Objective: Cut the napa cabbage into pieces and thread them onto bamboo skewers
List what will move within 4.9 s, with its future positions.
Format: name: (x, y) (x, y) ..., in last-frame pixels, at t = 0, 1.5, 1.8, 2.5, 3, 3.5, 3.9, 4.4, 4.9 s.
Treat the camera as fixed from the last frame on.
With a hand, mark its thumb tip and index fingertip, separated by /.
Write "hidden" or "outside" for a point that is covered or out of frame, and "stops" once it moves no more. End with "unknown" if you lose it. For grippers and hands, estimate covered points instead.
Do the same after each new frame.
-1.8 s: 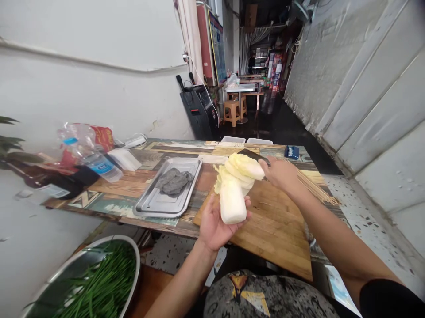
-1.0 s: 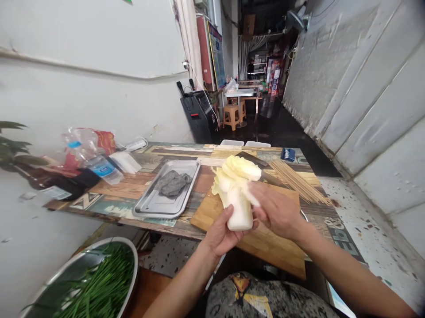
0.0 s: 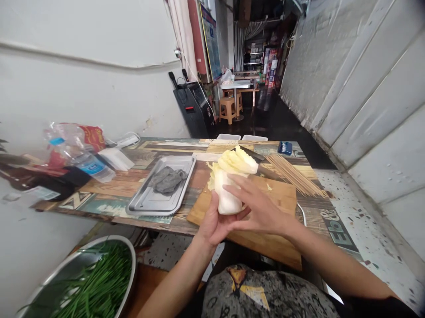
napa cabbage head: (227, 192) (232, 195) (233, 195) (228, 205) (220, 196) (234, 204) (221, 201) (225, 196) (234, 204)
cabbage leaf: hidden hidden (236, 190) (258, 161) (239, 155) (243, 160) hidden hidden hidden
cabbage leaf: hidden hidden hidden hidden hidden (243, 194) (259, 137) (241, 157) (241, 157)
left hand: (214, 188)/(233, 182) (222, 191)/(234, 184) (225, 192)/(236, 185) (223, 195)/(239, 199) (219, 190)/(229, 187) (224, 191)/(239, 190) (215, 190)/(233, 192) (216, 189)/(230, 184) (226, 193)/(235, 188)
right hand: (230, 224)/(224, 185) (235, 221)/(228, 194) (243, 214)/(235, 200) (264, 152)/(262, 151) (244, 163)/(247, 159) (248, 203)/(240, 185) (272, 138)/(266, 137) (233, 190)/(228, 172) (246, 205)/(238, 193)

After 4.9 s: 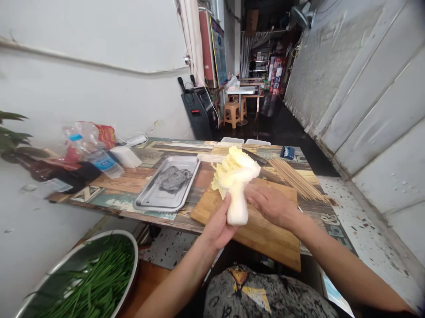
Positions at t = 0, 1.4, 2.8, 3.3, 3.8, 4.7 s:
napa cabbage head: (236, 202) (185, 161) (142, 176) stops
gray cloth: (174, 178) (174, 178) (97, 159) (114, 181) stops
left hand: (228, 192)/(238, 188) (188, 162)/(177, 159) (79, 158)/(72, 155) unknown
right hand: (248, 204)/(240, 192) (273, 215)/(268, 210) unknown

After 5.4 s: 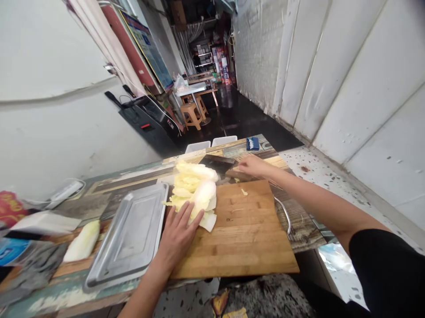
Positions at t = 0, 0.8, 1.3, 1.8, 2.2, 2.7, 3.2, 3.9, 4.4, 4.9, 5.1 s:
cleaver: (218, 164) (221, 163) (234, 139) (254, 205) (249, 215) (246, 216) (241, 214) (258, 191) (269, 183) (244, 199) (243, 202)
cabbage leaf: hidden hidden (202, 188) (242, 224) (241, 225) (240, 226) (239, 226) (255, 231) stops
cabbage leaf: hidden hidden hidden hidden hidden hidden hidden (188, 207) (234, 206) (240, 211) (240, 213)
left hand: (191, 224)/(203, 213) (204, 204)/(198, 192) (202, 197)/(200, 200) (235, 233)/(240, 225) (245, 239)/(248, 233) (245, 239)/(249, 232) (243, 239)/(246, 232) (188, 214)/(194, 207) (245, 212)/(247, 212) (246, 226)/(252, 219) (248, 227)/(252, 220)
right hand: (236, 167)/(238, 171) (236, 173)/(235, 165) (251, 166)/(253, 165) (293, 216)/(297, 220) (284, 224)/(291, 228) (280, 222)/(287, 226) (272, 219)/(278, 220) (286, 201)/(291, 202) (298, 198)/(303, 203) (280, 207)/(286, 210) (278, 208)/(285, 212)

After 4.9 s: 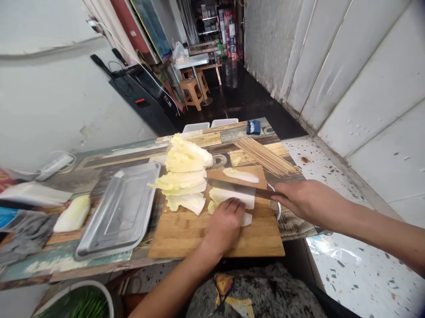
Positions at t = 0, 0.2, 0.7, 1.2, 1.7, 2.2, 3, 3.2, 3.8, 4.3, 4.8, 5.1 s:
cleaver: (238, 185) (236, 188) (236, 192) (244, 177) (248, 168) (254, 176) (271, 172) (266, 174) (270, 176) (247, 176) (234, 184) (232, 183)
cabbage leaf: (232, 197) (233, 199) (233, 200) (233, 202) (230, 211) (230, 211) (230, 211) (230, 211) (230, 211) (230, 211) hidden hidden
cabbage leaf: hidden hidden hidden hidden hidden hidden (184, 182) (190, 181) (181, 162) (228, 189) (233, 193) (233, 195)
left hand: (238, 211)/(245, 205) (240, 213)/(245, 206) (244, 215)/(247, 207) (241, 215)/(244, 207) (210, 213)/(219, 206) (183, 209)/(197, 194) (178, 205)/(180, 200) (185, 190)/(187, 183) (174, 166)/(174, 171) (232, 205)/(234, 204) (237, 207)/(241, 200) (237, 206)/(242, 200)
right hand: (276, 196)/(281, 199) (273, 197)/(280, 201) (269, 198)/(275, 200) (271, 182)/(277, 183) (275, 179)/(281, 180) (281, 189)/(286, 191) (297, 191)/(298, 191) (293, 192)/(295, 196) (297, 194)/(301, 200) (279, 189)/(282, 193) (266, 190)/(274, 194) (264, 189)/(271, 193)

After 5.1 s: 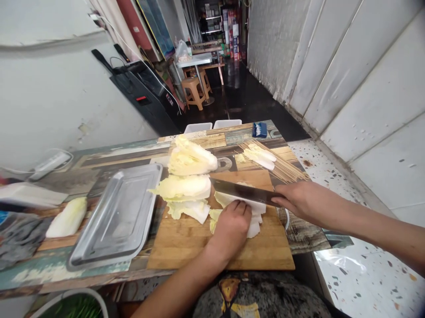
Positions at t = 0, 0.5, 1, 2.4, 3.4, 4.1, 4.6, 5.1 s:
cleaver: (240, 190) (237, 191) (248, 185) (264, 181) (242, 186) (233, 184) (250, 155) (257, 177)
cabbage leaf: (240, 201) (240, 201) (243, 206) (239, 211) hidden hidden hidden hidden
cabbage leaf: hidden hidden hidden (188, 178) (242, 197) (238, 196) (239, 214) (242, 222)
left hand: (244, 214)/(249, 207) (245, 215)/(249, 208) (238, 217)/(246, 210) (175, 179)/(179, 179) (246, 209)/(251, 204) (245, 209)/(248, 204) (244, 226)/(247, 218) (194, 192)/(195, 191)
right hand: (275, 197)/(282, 202) (268, 198)/(276, 201) (279, 192)/(284, 192) (291, 195)/(293, 197) (275, 191)/(282, 195) (265, 191)/(272, 191) (273, 167)/(279, 167) (284, 189)/(285, 189)

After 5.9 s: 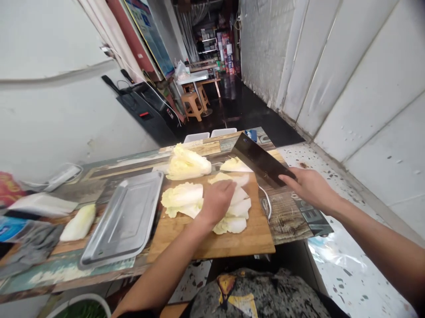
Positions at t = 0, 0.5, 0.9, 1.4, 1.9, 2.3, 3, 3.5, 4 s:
cleaver: (259, 161) (260, 164) (260, 166) (264, 166) (240, 173) (232, 183) (224, 183) (234, 157) (254, 171)
cabbage leaf: (230, 180) (147, 167) (187, 186) (191, 160) (230, 186) (230, 193) (225, 195) (229, 197) (229, 201)
left hand: (234, 186)/(236, 184) (147, 167)/(148, 175) (204, 191)/(200, 182) (196, 165)/(197, 169) (235, 199)/(239, 194) (240, 208)/(243, 197) (234, 208)/(237, 201) (228, 200)/(233, 197) (228, 198)/(228, 194)
right hand: (282, 175)/(286, 181) (282, 180)/(288, 186) (281, 182)/(286, 188) (284, 182)/(291, 189) (267, 181)/(273, 185) (258, 184)/(263, 185) (248, 185)/(254, 183) (256, 165)/(263, 166) (274, 185)/(281, 187)

